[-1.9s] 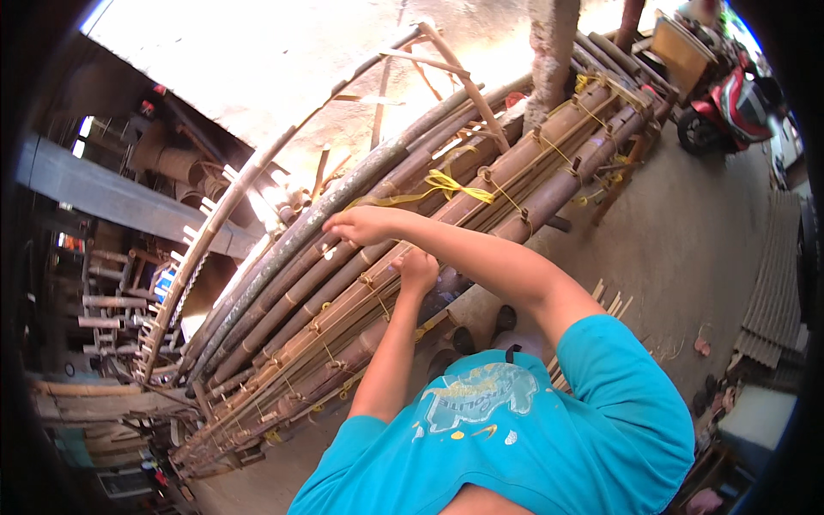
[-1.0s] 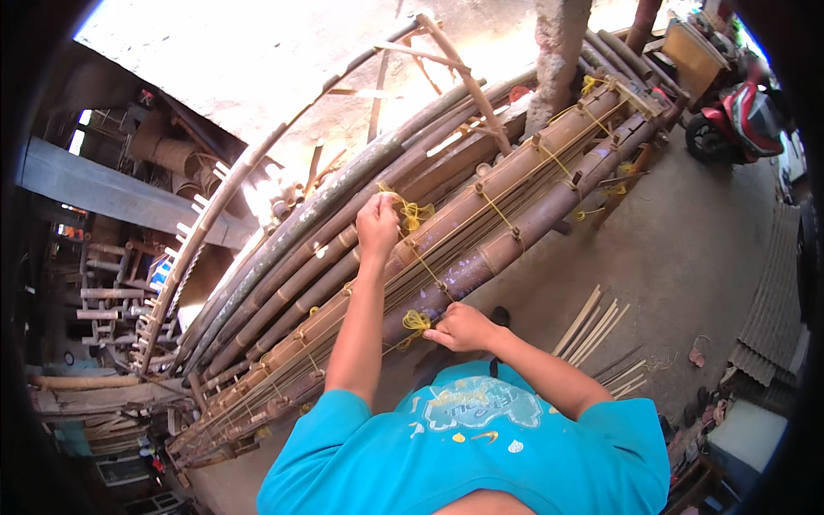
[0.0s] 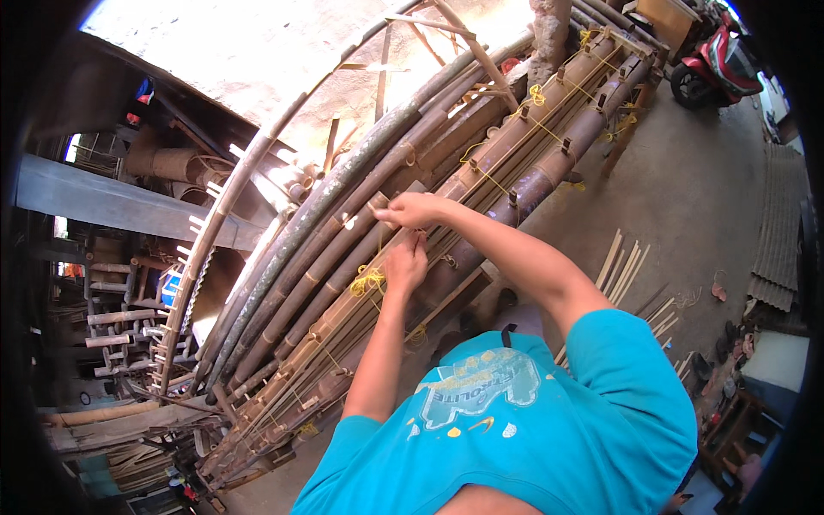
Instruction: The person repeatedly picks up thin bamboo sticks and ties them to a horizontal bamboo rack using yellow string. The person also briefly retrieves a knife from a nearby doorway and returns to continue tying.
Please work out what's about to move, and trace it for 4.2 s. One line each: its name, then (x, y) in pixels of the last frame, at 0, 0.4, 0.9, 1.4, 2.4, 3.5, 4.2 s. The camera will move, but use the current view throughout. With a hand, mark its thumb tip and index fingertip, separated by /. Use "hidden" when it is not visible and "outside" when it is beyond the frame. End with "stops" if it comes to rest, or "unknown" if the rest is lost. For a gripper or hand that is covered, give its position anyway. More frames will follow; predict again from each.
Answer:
yellow string bundle: (367, 278) (342, 226) (342, 226) hidden hidden hidden hidden
yellow string bundle: hidden hidden hidden hidden (478, 310) (319, 334) (398, 376)
yellow string bundle: hidden hidden hidden hidden hidden (358, 284) (298, 293)
left hand: (421, 240)/(417, 239) (418, 245)/(413, 243) (420, 243)/(421, 240) (419, 247)/(418, 243) (421, 243)/(422, 240) (372, 305)/(370, 301) (338, 266)/(350, 265)
right hand: (379, 211)/(394, 216) (378, 234)/(391, 230) (363, 180)/(357, 169) (419, 230)/(422, 231) (459, 316)/(473, 324) (346, 331)/(343, 335) (395, 364)/(410, 368)

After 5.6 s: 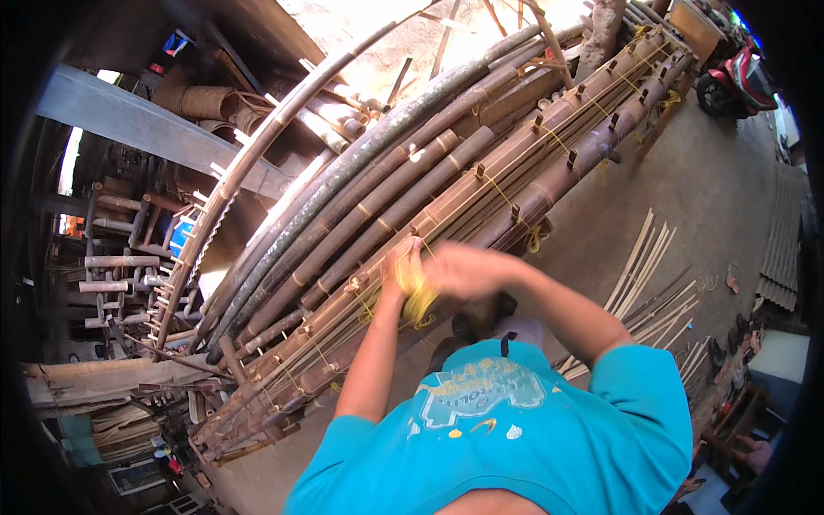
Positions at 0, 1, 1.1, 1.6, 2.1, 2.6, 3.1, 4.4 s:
yellow string bundle: (415, 286) (424, 312) (425, 315) (371, 356) (482, 322) hidden hidden hidden
yellow string bundle: hidden hidden hidden hidden hidden hidden (266, 372) (316, 406)
left hand: (415, 242)/(414, 242) (368, 304)/(362, 293) (369, 300)/(360, 290) (361, 296)/(364, 291) (341, 244)/(345, 244) (318, 338)/(315, 331) (318, 335)/(323, 331) (280, 336)/(273, 323)
right hand: (423, 283)/(435, 282) (410, 312)/(400, 321) (343, 311)/(341, 323) (363, 359)/(387, 355) (458, 330)/(447, 327) (364, 359)/(349, 364) (273, 327)/(290, 331) (314, 411)/(310, 403)

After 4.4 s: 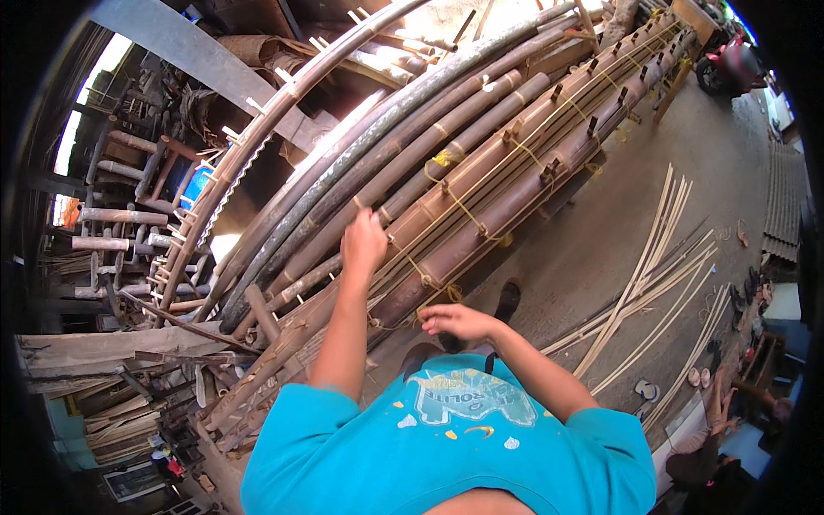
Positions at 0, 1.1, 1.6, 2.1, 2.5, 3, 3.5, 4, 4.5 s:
yellow string bundle: hidden (425, 340) (450, 297) hidden hidden hidden hidden hidden hidden
yellow string bundle: hidden hidden hidden (225, 300) (284, 256) (371, 365) (419, 303) (485, 315) hidden
yellow string bundle: hidden hidden hidden hidden hidden hidden (346, 249) (447, 190) hidden
left hand: (387, 220)/(372, 210) (368, 209)/(375, 206) (334, 272)/(331, 270) (360, 296)/(362, 290) (358, 294)/(363, 296) (344, 284)/(355, 282) (330, 252)/(330, 255) (385, 177)/(393, 165) (466, 152)/(451, 159)
right hand: (436, 317)/(423, 312) (418, 321)/(435, 324) (395, 348)/(387, 341) (310, 282)/(329, 267) (301, 236)/(308, 254) (375, 365)/(390, 365) (429, 326)/(425, 336) (490, 321)/(478, 327) (567, 321)/(559, 320)

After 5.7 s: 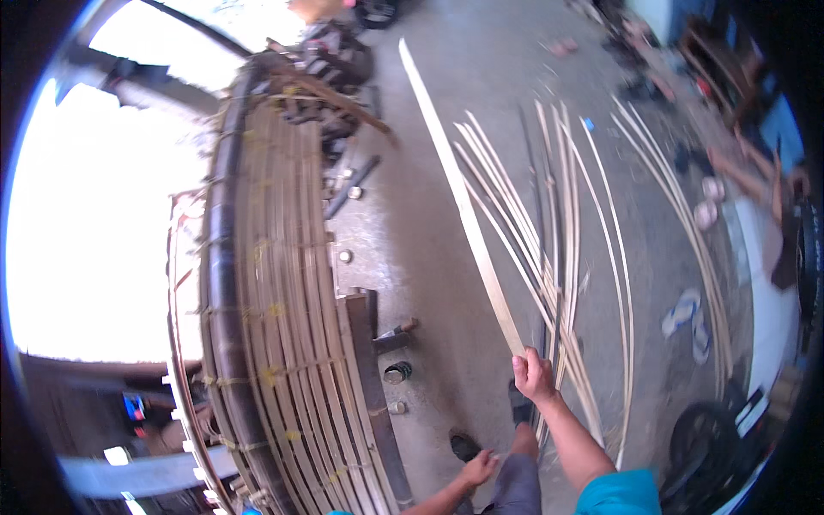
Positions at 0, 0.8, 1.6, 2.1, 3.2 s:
long pale bamboo strip: (466, 212) (188, 312) (190, 193) (218, 113) (210, 134)
left hand: (497, 454)/(491, 445) (254, 510)/(263, 512) (183, 245)/(182, 248) (230, 123)/(229, 128) (234, 110)/(234, 112)
right hand: (516, 351)/(522, 344) (232, 432)/(238, 427) (347, 145)/(353, 151) (328, 100)/(332, 105) (206, 122)/(215, 122)

